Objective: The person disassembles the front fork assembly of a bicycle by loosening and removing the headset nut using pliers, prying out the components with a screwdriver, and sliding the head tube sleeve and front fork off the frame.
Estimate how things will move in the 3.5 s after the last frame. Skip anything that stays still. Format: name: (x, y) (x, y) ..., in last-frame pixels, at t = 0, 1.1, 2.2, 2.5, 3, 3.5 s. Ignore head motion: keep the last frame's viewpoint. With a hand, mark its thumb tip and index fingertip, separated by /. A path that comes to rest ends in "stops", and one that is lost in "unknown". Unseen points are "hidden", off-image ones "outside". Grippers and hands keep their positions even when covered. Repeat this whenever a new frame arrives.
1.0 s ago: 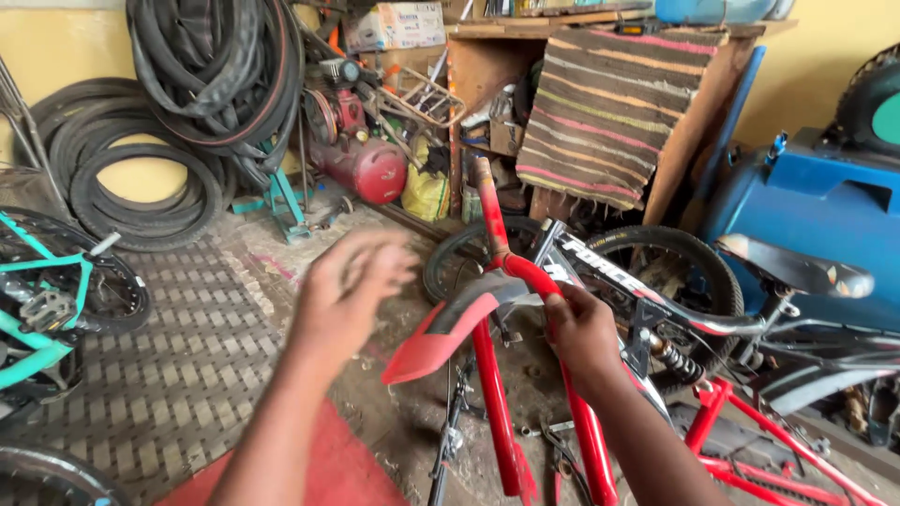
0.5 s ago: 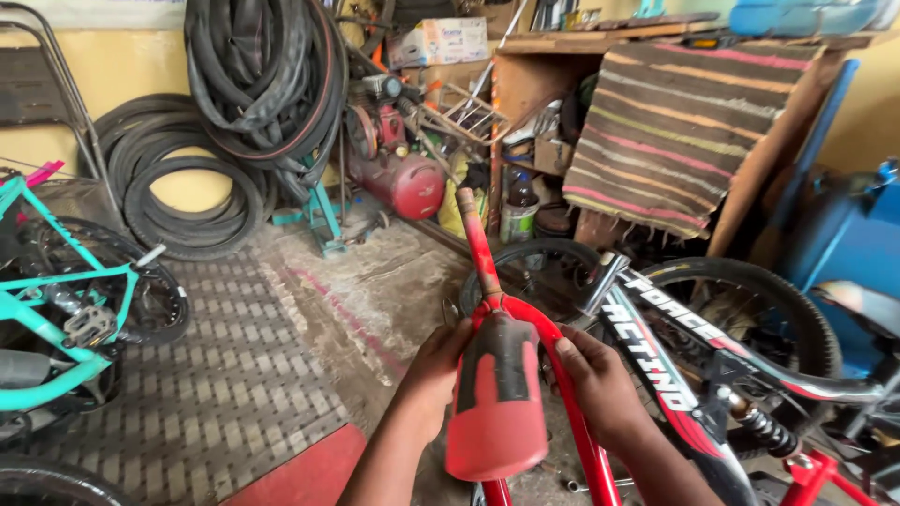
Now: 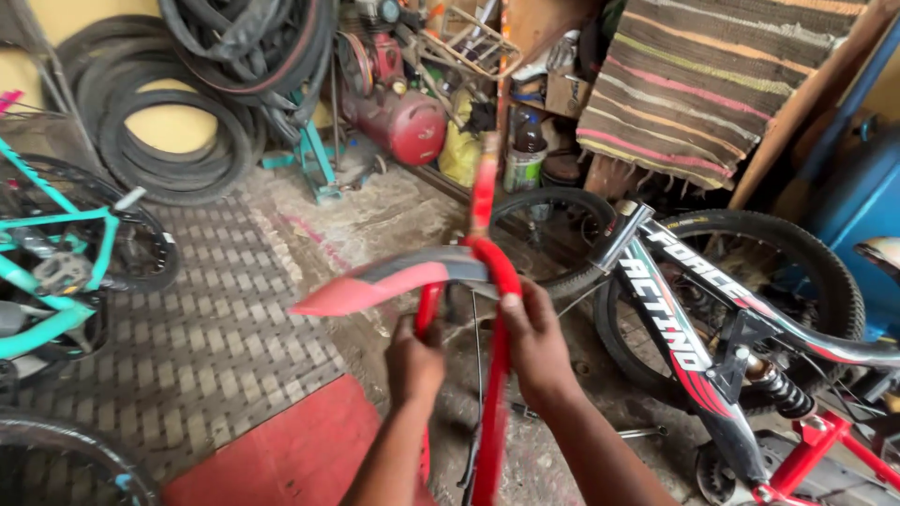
red bicycle front fork with red and black mudguard: (464, 288) (361, 355) (404, 340) stops
left hand: (441, 318)/(419, 316) (359, 386)/(365, 393) (597, 263)/(603, 268) (596, 262)/(603, 270) (595, 260)/(594, 258) (513, 326)/(505, 333)
right hand: (510, 297)/(507, 281) (476, 366)/(461, 370) (634, 226)/(653, 201) (639, 226)/(655, 199) (653, 227)/(663, 214) (647, 222)/(653, 212)

